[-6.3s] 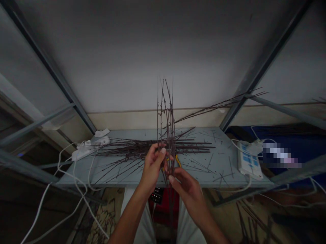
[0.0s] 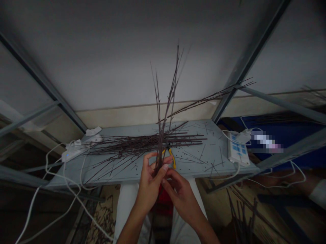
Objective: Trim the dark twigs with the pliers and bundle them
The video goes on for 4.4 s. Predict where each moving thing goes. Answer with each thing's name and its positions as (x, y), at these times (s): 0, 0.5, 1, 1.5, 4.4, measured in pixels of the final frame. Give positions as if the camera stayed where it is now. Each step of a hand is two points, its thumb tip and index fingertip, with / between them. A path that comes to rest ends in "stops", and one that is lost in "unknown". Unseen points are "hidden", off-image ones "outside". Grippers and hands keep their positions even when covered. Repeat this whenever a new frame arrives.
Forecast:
bunch of dark twigs: (161, 146) (159, 157) (160, 154) (157, 152) (163, 145)
left hand: (166, 165)/(161, 158) (161, 164)/(158, 161) (156, 162)/(155, 162) (154, 166)/(152, 155) unknown
right hand: (163, 178)/(161, 180) (170, 173)/(169, 172) (173, 176)/(173, 176) (167, 174)/(167, 173) (151, 194)/(146, 186)

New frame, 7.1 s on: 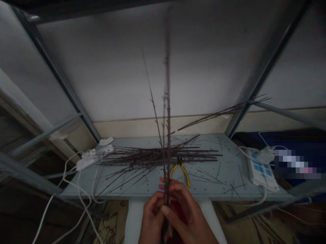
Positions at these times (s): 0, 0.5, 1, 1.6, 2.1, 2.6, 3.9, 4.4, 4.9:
bunch of dark twigs: (167, 146) (173, 162) (156, 152) (152, 137) (145, 151) (150, 150) (160, 178) (162, 176) (161, 174)
yellow-handled pliers: (180, 169) (180, 169) (180, 169) (178, 167) (182, 178) hidden (183, 178) (179, 186) (181, 187)
left hand: (169, 200)/(171, 201) (160, 197)/(165, 191) (160, 205)/(160, 193) (143, 185)/(150, 180) (137, 188)/(145, 185) (144, 184)/(151, 183) (155, 188)/(157, 193) (158, 194)/(159, 193) (159, 191)/(161, 192)
right hand: (167, 205)/(166, 194) (173, 192)/(176, 177) (169, 205)/(162, 185) (181, 172)/(184, 169) (185, 174)/(188, 182) unknown

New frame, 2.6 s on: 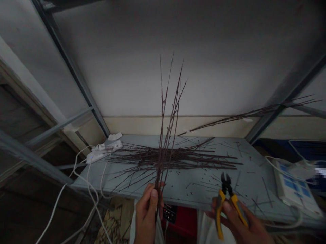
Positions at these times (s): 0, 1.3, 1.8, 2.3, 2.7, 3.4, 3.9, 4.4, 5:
bunch of dark twigs: (163, 152) (173, 185) (175, 182) (174, 180) (175, 182) (176, 183) (174, 183) (177, 179) (177, 177)
yellow-handled pliers: hidden (201, 189) (196, 198) (198, 199) (198, 201) (199, 203) (200, 204) (201, 198) (200, 194)
left hand: (156, 191)/(163, 189) (168, 196)/(170, 201) (171, 204)/(171, 201) (173, 201)/(175, 202) (159, 171)/(162, 169) (171, 182)/(170, 177) (180, 194)/(176, 191) (185, 197)/(176, 191) (188, 199)/(177, 191)

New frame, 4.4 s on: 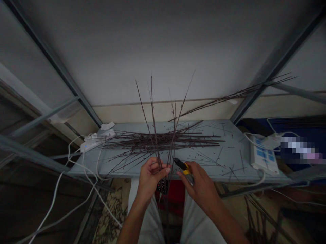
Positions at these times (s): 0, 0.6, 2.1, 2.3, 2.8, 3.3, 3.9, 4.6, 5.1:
bunch of dark twigs: (164, 156) (164, 154) (166, 159) (165, 159) (163, 151) (164, 148) (165, 147) (166, 149) (170, 142)
yellow-handled pliers: (184, 169) (184, 166) (183, 158) (181, 158) (181, 159) (180, 159) (183, 148) (183, 152) (190, 127)
left hand: (170, 169)/(163, 165) (173, 169)/(165, 165) (169, 173)/(164, 164) (168, 172)/(163, 163) (167, 162)/(164, 161) (164, 150)/(164, 148) (167, 154)/(167, 150) (169, 155)/(167, 152) (172, 155)/(171, 152)
right hand: (181, 173)/(183, 166) (192, 168)/(184, 159) (172, 165)/(176, 163) (172, 165)/(176, 164) (172, 165)/(175, 164) (171, 165)/(174, 164) (191, 153)/(183, 143) (187, 154)/(183, 152) (175, 137)/(179, 133)

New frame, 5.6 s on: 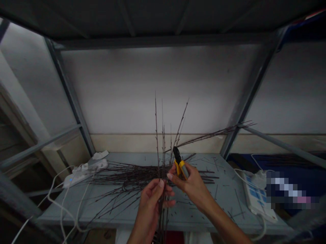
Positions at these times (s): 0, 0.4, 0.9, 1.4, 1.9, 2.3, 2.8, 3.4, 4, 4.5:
bunch of dark twigs: (164, 173) (169, 169) (168, 172) (168, 171) (166, 171) (167, 168) (168, 164) (167, 187) (164, 195) (165, 199)
yellow-handled pliers: (180, 163) (183, 160) (188, 161) (187, 164) (185, 168) (191, 145) (187, 138) (189, 144) stops
left hand: (164, 183)/(167, 185) (171, 178)/(173, 179) (169, 173)/(170, 174) (169, 175)/(171, 175) (168, 174)/(170, 174) (168, 174)/(169, 173) (170, 175)/(171, 174) (161, 181)/(162, 182) (162, 203)/(158, 187) (165, 216)/(161, 208)
right hand: (169, 174)/(173, 171) (172, 167)/(175, 166) (190, 167)/(188, 159) (200, 167)/(190, 163) (195, 171)/(190, 170) (181, 152)/(184, 154) (174, 147)/(178, 144) (179, 150)/(180, 148) stops

